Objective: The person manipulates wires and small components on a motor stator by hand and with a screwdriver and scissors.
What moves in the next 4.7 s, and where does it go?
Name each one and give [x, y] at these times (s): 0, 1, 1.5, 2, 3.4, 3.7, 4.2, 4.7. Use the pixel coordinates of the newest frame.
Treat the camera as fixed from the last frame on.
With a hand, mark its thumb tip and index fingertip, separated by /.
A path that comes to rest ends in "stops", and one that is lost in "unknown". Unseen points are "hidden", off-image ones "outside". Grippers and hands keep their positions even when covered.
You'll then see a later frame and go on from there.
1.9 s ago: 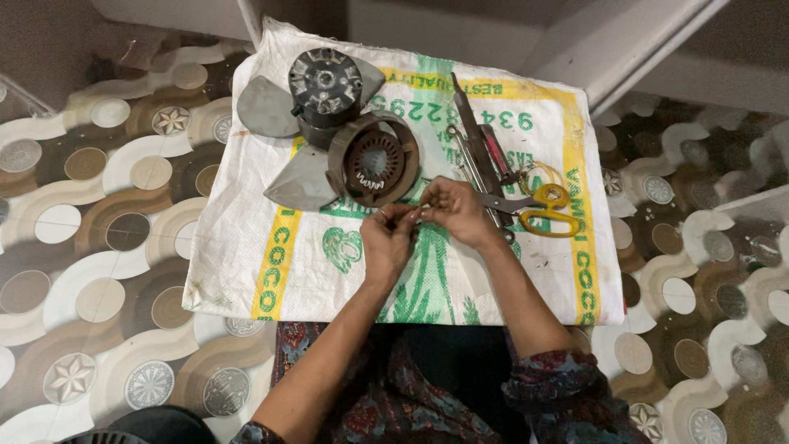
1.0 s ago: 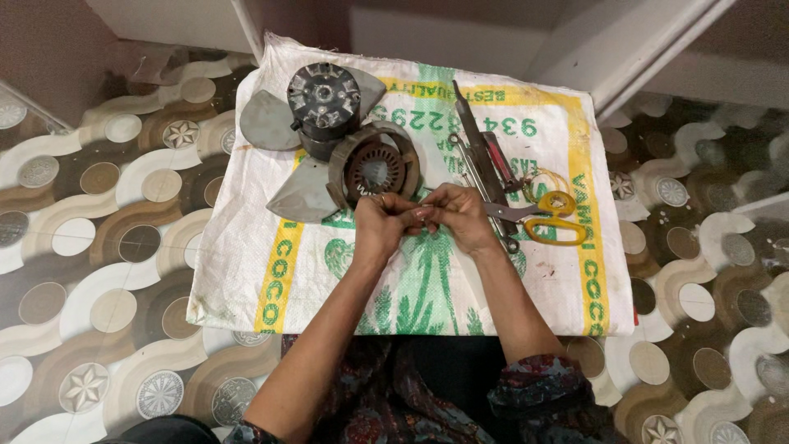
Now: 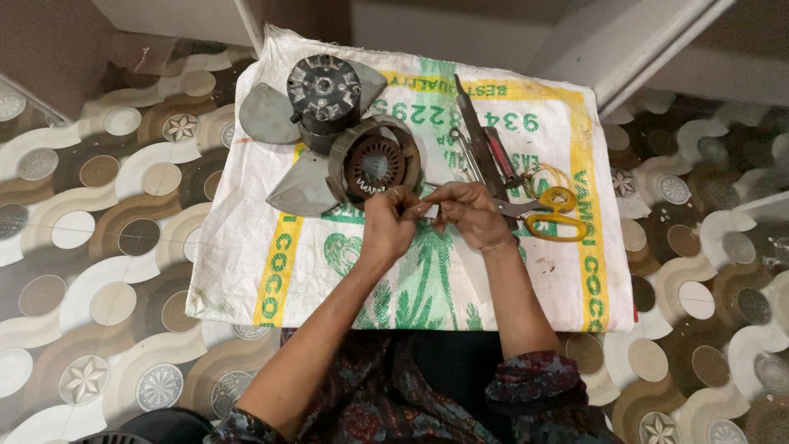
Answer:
small white insulation piece: [432, 211] [434, 196] [431, 214] [427, 227] [423, 220] hidden hidden hidden
left hand: [423, 204]/[417, 212] [436, 212]/[434, 201] [424, 217]/[424, 220] [424, 221]/[422, 224] [420, 262]/[419, 223] [423, 250]/[411, 233] [418, 259]/[414, 234] [426, 249]/[421, 221]
right hand: [446, 207]/[434, 201] [444, 196]/[446, 193] [441, 207]/[437, 206] [437, 225]/[436, 224] [430, 216]/[429, 216] [422, 221]/[431, 223] [450, 198]/[451, 190] [454, 207]/[441, 206]

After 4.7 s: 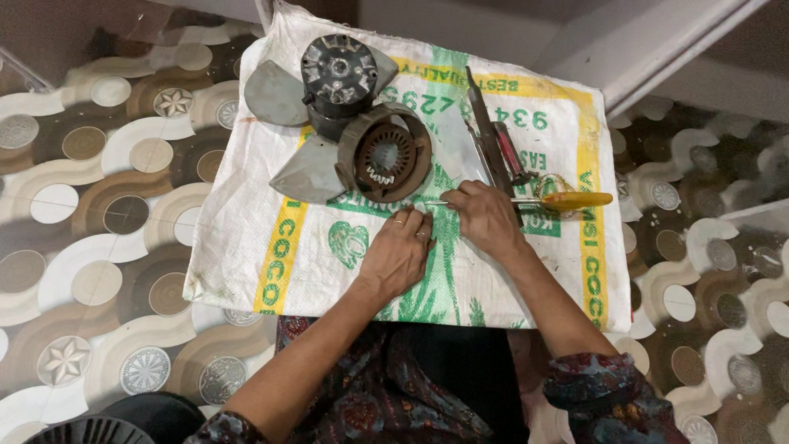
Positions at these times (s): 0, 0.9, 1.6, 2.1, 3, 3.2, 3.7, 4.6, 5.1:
yellow-handled scissors: [538, 202] [529, 193] [527, 190] [531, 209] [527, 210] [540, 216] [530, 210] stops
left hand: [432, 242]/[427, 213] [433, 242]/[424, 229] [433, 246]/[421, 229] [432, 244]/[420, 226] [427, 243]/[419, 234] [419, 238]/[426, 213] [412, 229]/[407, 215] [407, 231]/[411, 207] [417, 184]/[416, 179]
right hand: [460, 201]/[447, 198] [454, 203]/[445, 203] [448, 198]/[441, 195] [452, 206]/[439, 203] [446, 213]/[440, 210] [455, 197]/[450, 194] [426, 217]/[421, 204] [427, 213]/[422, 206] [429, 184]/[432, 170]

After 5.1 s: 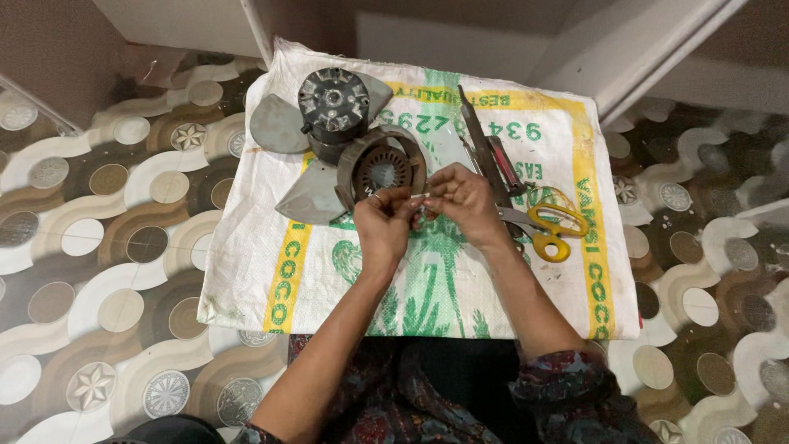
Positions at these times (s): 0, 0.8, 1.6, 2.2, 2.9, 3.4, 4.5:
round brown motor stator: [382, 170] [382, 170] [382, 170] [382, 170] [382, 170] [382, 170] [398, 178]
small white insulation piece: [420, 196] [425, 210] [424, 212] [429, 189] [432, 194] [427, 190] hidden
left hand: [415, 201]/[415, 195] [407, 205]/[412, 206] [418, 211]/[416, 208] [429, 193]/[427, 186] [423, 183]/[428, 182] [421, 181]/[424, 179] [398, 132]/[406, 100]
right hand: [428, 200]/[430, 186] [427, 223]/[426, 203] [434, 221]/[427, 209] [435, 196]/[430, 195] [431, 205]/[428, 195] [433, 193]/[428, 190] [421, 201]/[417, 196]

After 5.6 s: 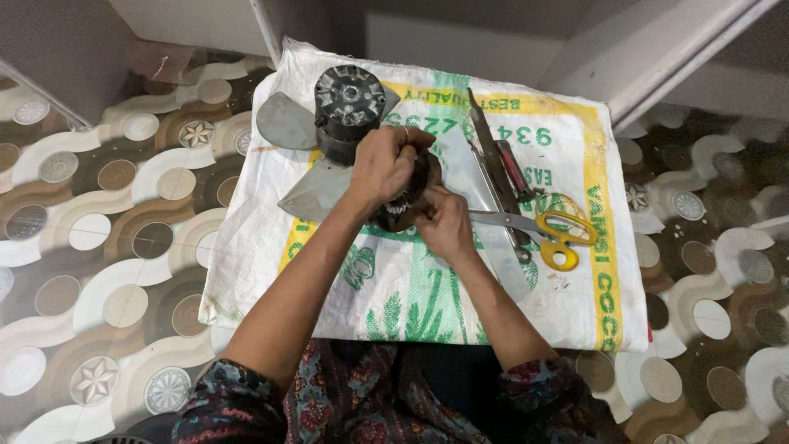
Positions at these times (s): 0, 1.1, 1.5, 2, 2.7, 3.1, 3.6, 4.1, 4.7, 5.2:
left hand: [405, 148]/[427, 138] [429, 155]/[409, 134] [444, 159]/[424, 137] [442, 156]/[424, 138] [453, 160]/[433, 144] [452, 162]/[433, 143] [449, 161]/[431, 141] [447, 161]/[429, 140] [445, 162]/[426, 143] [443, 167]/[428, 144]
right hand: [422, 216]/[421, 208] [424, 214]/[419, 206] [432, 205]/[429, 200] [428, 208]/[428, 203] [436, 213]/[431, 207] [431, 207]/[432, 200] [429, 208]/[428, 204] [430, 207]/[426, 202] [427, 206]/[427, 200] [427, 200]/[461, 185]

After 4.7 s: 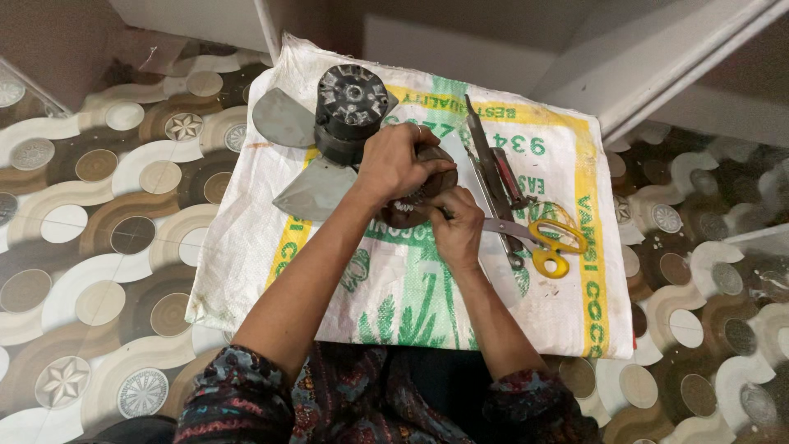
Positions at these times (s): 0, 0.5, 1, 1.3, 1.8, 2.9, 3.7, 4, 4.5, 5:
left hand: [450, 165]/[431, 145] [448, 170]/[433, 147] [445, 169]/[431, 144] [447, 171]/[434, 146] [448, 184]/[445, 156] [446, 174]/[440, 150] [445, 161]/[428, 139] stops
right hand: [428, 208]/[430, 202] [428, 203]/[463, 189] [417, 207]/[439, 167] [416, 207]/[437, 173] [418, 217]/[435, 153] [418, 207]/[435, 156] [412, 210]/[464, 147] [435, 203]/[442, 198] [426, 213]/[432, 205] [427, 210]/[431, 204]

